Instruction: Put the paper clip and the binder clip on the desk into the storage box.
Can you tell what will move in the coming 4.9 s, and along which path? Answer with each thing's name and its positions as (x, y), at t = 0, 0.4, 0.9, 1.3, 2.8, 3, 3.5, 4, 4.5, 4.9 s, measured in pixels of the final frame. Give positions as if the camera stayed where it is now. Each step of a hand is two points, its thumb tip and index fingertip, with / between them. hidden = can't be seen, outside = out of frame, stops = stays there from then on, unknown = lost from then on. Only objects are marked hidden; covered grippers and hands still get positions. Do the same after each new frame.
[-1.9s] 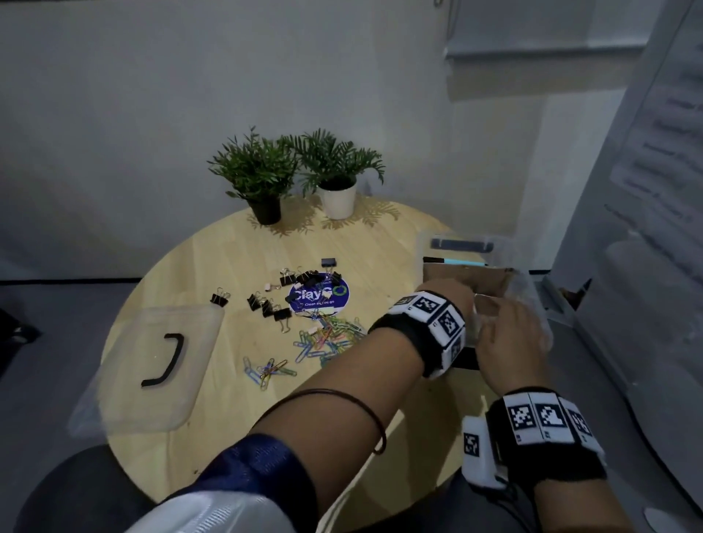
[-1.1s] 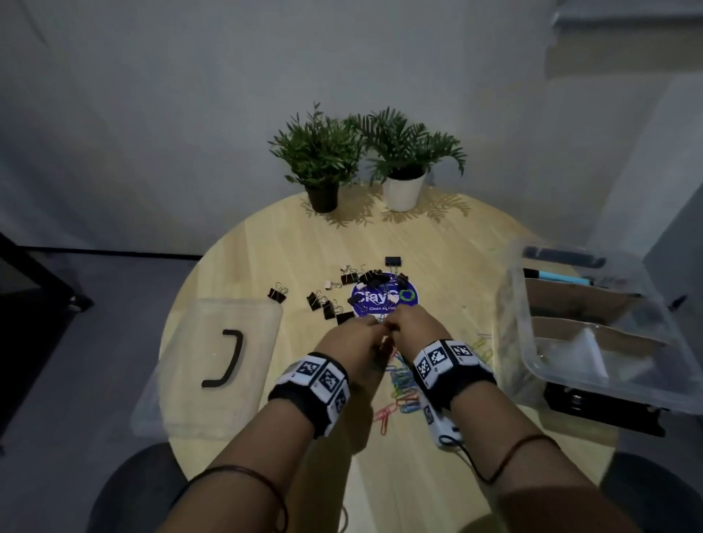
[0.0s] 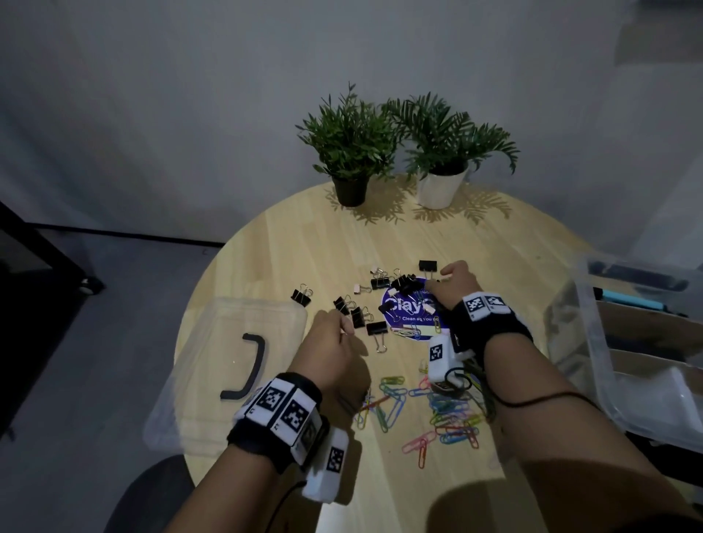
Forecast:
black binder clip: (377, 329) (377, 329) (377, 329) (377, 329) (377, 329) (377, 329) (377, 329) (362, 329) hidden hidden
small bunch of black binder clips: (350, 312) (350, 312) (348, 314) hidden (615, 372) hidden hidden hidden hidden hidden
left hand: (341, 330)/(354, 333) (367, 308)/(337, 293) (362, 315)/(339, 303) (363, 318)/(348, 314) (649, 386)/(606, 365) (687, 384)/(656, 357) (571, 385)/(565, 351) (379, 328)/(380, 314) (359, 330)/(363, 326) (380, 317)/(380, 306)
right hand: (423, 284)/(441, 278) (415, 305)/(428, 290) (438, 268)/(442, 275) (428, 280)/(430, 276) outside outside outside/(702, 349) (413, 280)/(408, 259) (398, 298)/(392, 283) (398, 298)/(392, 295)

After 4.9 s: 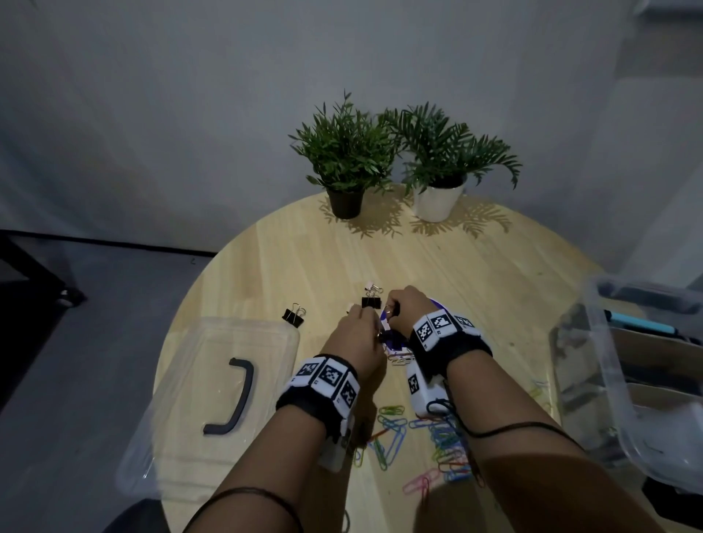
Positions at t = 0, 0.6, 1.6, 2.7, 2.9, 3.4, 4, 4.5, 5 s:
bunch of black binder clips: (393, 310) (510, 306) hidden hidden hidden hidden hidden hidden hidden
left hand: (378, 340)/(378, 327) (374, 340)/(367, 333) (683, 424)/(682, 406) (371, 325)/(368, 318) (369, 339)/(370, 332) (290, 293)/(299, 290) (295, 316)/(288, 309) (347, 308)/(331, 303) (362, 312)/(348, 302)
right hand: (396, 319)/(390, 316) (487, 307)/(487, 303) outside (430, 333)/(437, 325) (427, 337)/(435, 322) (378, 325)/(381, 313) (399, 306)/(400, 319) (376, 298)/(395, 292) (394, 334)/(402, 311)

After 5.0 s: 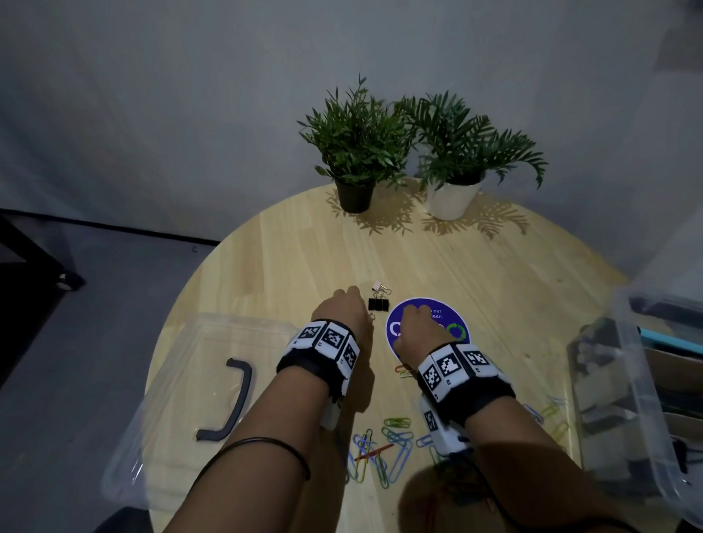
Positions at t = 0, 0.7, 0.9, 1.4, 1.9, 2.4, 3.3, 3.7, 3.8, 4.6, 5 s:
black binder clip: (378, 304) (374, 308) (390, 326) (444, 360) outside hidden hidden hidden hidden hidden hidden
bunch of colored paper clips: (456, 467) (456, 467) (456, 467) (456, 467) (456, 467) (456, 467) (456, 467) (456, 467) (461, 456) (473, 452) (473, 450)
left hand: (369, 314)/(354, 303) (351, 294)/(341, 291) (380, 280)/(373, 263) (381, 311)/(367, 292) (429, 412)/(424, 416) (577, 471)/(555, 464) (596, 511)/(603, 449) (370, 486)/(352, 440) (402, 492)/(371, 425) (452, 399)/(457, 360) (442, 404)/(453, 361)
right hand: (401, 339)/(410, 315) (371, 306)/(379, 300) (389, 319)/(400, 321) (439, 344)/(460, 362) outside outside outside (496, 445)/(527, 407) (488, 441)/(529, 407) (501, 426)/(550, 406) (504, 424)/(525, 402)

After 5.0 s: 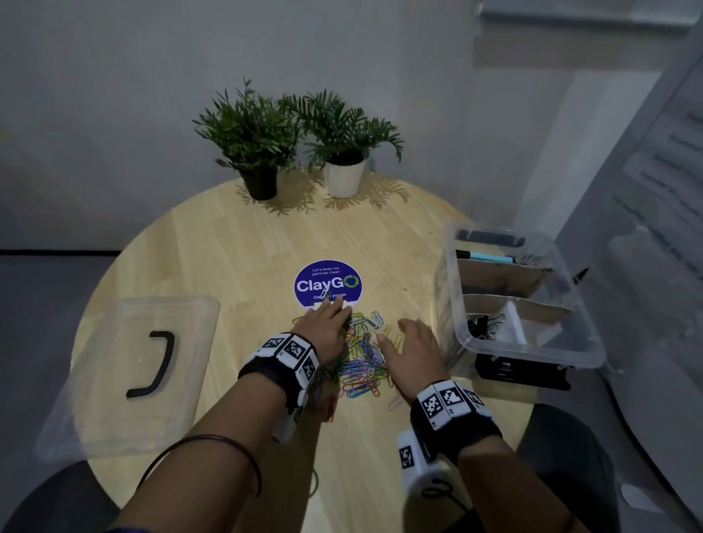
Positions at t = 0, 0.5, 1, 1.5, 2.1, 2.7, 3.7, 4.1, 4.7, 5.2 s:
bunch of colored paper clips: (361, 358) (366, 359) (356, 359) (350, 350) (336, 363) (341, 361) (578, 295) (529, 326) hidden hidden
bunch of colored paper clips: hidden hidden hidden hidden hidden hidden (342, 356) (329, 352) (517, 316) hidden
left hand: (341, 334)/(348, 303) (340, 336)/(347, 306) (334, 325)/(336, 305) (335, 341)/(338, 302) (325, 400)/(319, 337) (309, 359)/(315, 352) (334, 345)/(339, 332) (319, 345)/(328, 333) (508, 313)/(501, 303) (555, 330)/(542, 319)
right hand: (381, 334)/(401, 320) (390, 316)/(403, 323) (375, 334)/(390, 319) (336, 352)/(360, 305) (338, 389)/(349, 337) (372, 355)/(354, 350) (595, 302)/(574, 284) (540, 317)/(539, 308) (618, 327)/(594, 320) (598, 344)/(596, 316)

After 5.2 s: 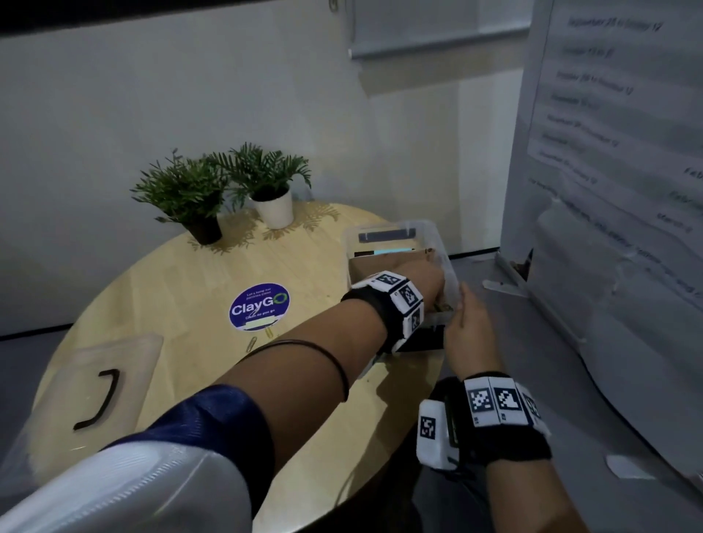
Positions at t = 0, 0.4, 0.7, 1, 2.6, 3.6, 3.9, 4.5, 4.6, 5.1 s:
bunch of colored paper clips: (301, 363) (301, 363) (301, 363) (292, 362) (312, 297) hidden hidden hidden hidden hidden
left hand: (436, 302)/(430, 296) (341, 283)/(356, 281) (229, 353)/(238, 332) (259, 350)/(270, 317) (276, 299)/(285, 298) (403, 294)/(409, 280) (254, 353)/(262, 336) (261, 371)/(270, 345) (262, 389)/(251, 348) (275, 386)/(267, 361)
right hand: (459, 305)/(463, 283) (435, 301)/(438, 268) (298, 327)/(297, 302) (277, 341)/(294, 315) (301, 295)/(295, 302) (434, 292)/(429, 293) (317, 311)/(311, 305) (287, 384)/(302, 343) (286, 383)/(302, 341) (276, 372)/(284, 353)

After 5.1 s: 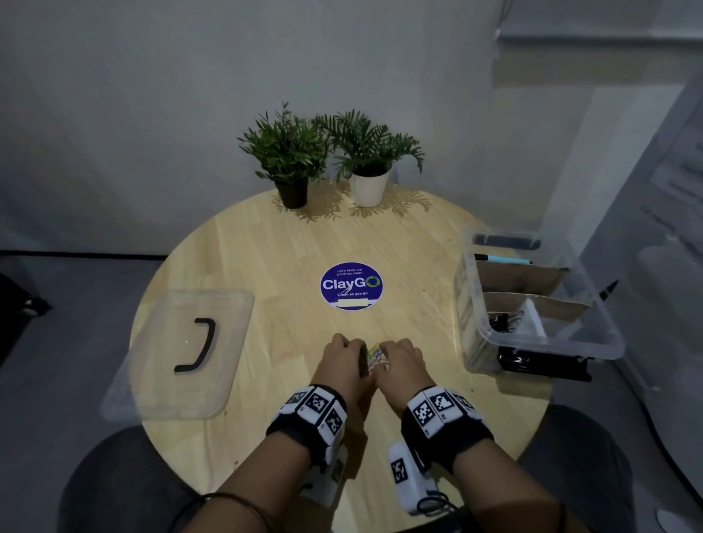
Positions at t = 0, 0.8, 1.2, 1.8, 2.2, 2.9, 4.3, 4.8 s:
small bunch of colored paper clips: (376, 358) (359, 355) (379, 346) hidden hidden hidden hidden hidden
few loose paper clips: hidden hidden hidden (364, 360) (364, 360) (364, 360) (342, 360) (331, 374)
left hand: (375, 374)/(363, 346) (356, 360)/(352, 354) (371, 351)/(371, 348) (569, 308)/(555, 310) (510, 319)/(520, 308) (354, 372)/(351, 363) (331, 358)/(336, 354) (320, 374)/(327, 369)
right hand: (380, 361)/(383, 341) (368, 353)/(369, 349) (379, 341)/(376, 349) (584, 321)/(576, 318) (578, 309)/(555, 292) (385, 371)/(390, 368) (386, 367)/(381, 369) (370, 371)/(366, 370)

